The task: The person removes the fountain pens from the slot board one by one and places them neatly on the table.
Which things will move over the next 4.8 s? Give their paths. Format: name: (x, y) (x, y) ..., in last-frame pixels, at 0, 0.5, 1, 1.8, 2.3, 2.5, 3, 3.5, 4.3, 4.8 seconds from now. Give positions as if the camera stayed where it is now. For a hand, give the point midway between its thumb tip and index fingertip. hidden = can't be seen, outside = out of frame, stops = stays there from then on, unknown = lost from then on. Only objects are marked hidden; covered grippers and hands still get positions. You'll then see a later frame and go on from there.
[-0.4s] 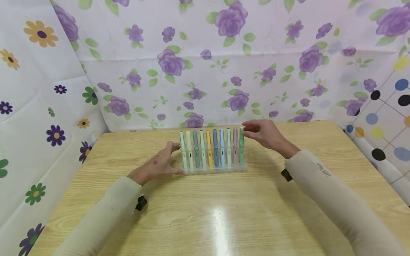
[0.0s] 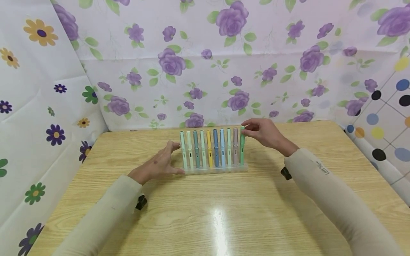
green fountain pen: (242, 146) (249, 140) (256, 152) (260, 163) (258, 163) (258, 163) (260, 162) stops
right hand: (239, 130) (246, 122) (252, 132) (255, 143) (253, 145) (253, 145) (254, 145) (254, 137) (241, 129) (233, 132)

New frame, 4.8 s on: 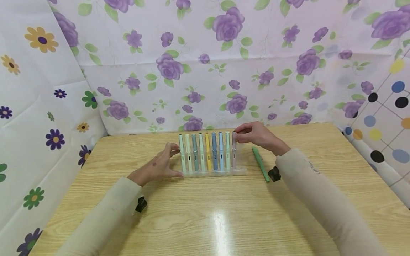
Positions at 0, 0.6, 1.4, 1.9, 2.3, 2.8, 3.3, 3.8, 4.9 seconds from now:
mauve fountain pen: (234, 150) (236, 147) (256, 149) (267, 153) (267, 158) (265, 162) (264, 164) (262, 164) (260, 167)
right hand: (231, 135) (234, 130) (251, 130) (260, 133) (260, 139) (259, 143) (258, 146) (258, 147) (248, 131)

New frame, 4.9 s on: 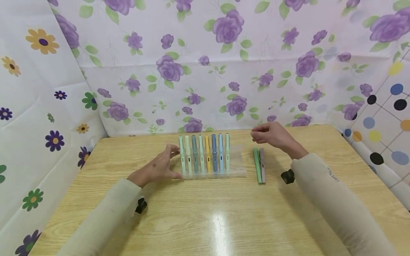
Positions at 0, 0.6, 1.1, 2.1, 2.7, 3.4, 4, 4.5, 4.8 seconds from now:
pale mint fountain pen: (227, 152) (227, 152) (227, 152) (228, 152) (238, 149) (251, 149) (261, 153) (267, 157) (268, 160)
right hand: (248, 133) (236, 129) (228, 132) (225, 133) (235, 128) (247, 127) (255, 130) (262, 135) (263, 139)

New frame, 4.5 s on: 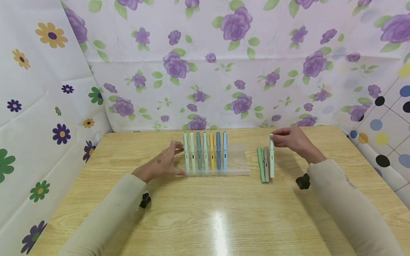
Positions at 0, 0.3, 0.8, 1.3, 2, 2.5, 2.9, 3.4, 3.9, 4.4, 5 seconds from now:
pale mint fountain pen: (272, 156) (272, 160) (272, 164) stops
right hand: (267, 134) (268, 138) (268, 142) (268, 145) (266, 148) (268, 145) (264, 136) (256, 132) (248, 128) (237, 130) (228, 132)

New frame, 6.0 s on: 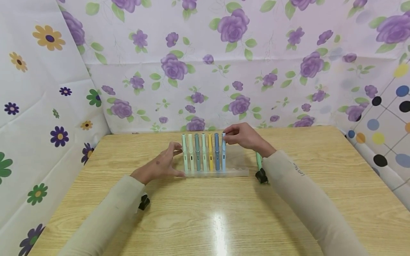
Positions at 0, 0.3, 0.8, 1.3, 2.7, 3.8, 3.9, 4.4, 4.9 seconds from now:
light blue fountain pen: (224, 152) (224, 150) (231, 149) (242, 150) (269, 154) (275, 164) stops
right hand: (220, 136) (221, 134) (230, 130) (239, 130) (265, 134) (270, 144) (270, 144) (270, 146) (268, 148)

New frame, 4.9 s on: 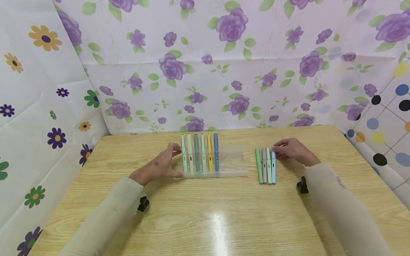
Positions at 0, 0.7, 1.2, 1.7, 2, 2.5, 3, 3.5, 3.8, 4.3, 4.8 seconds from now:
right hand: (268, 148) (269, 150) (269, 142) (260, 135) (256, 133) (247, 132) (239, 132) (229, 133) (225, 134) (217, 135) (213, 136)

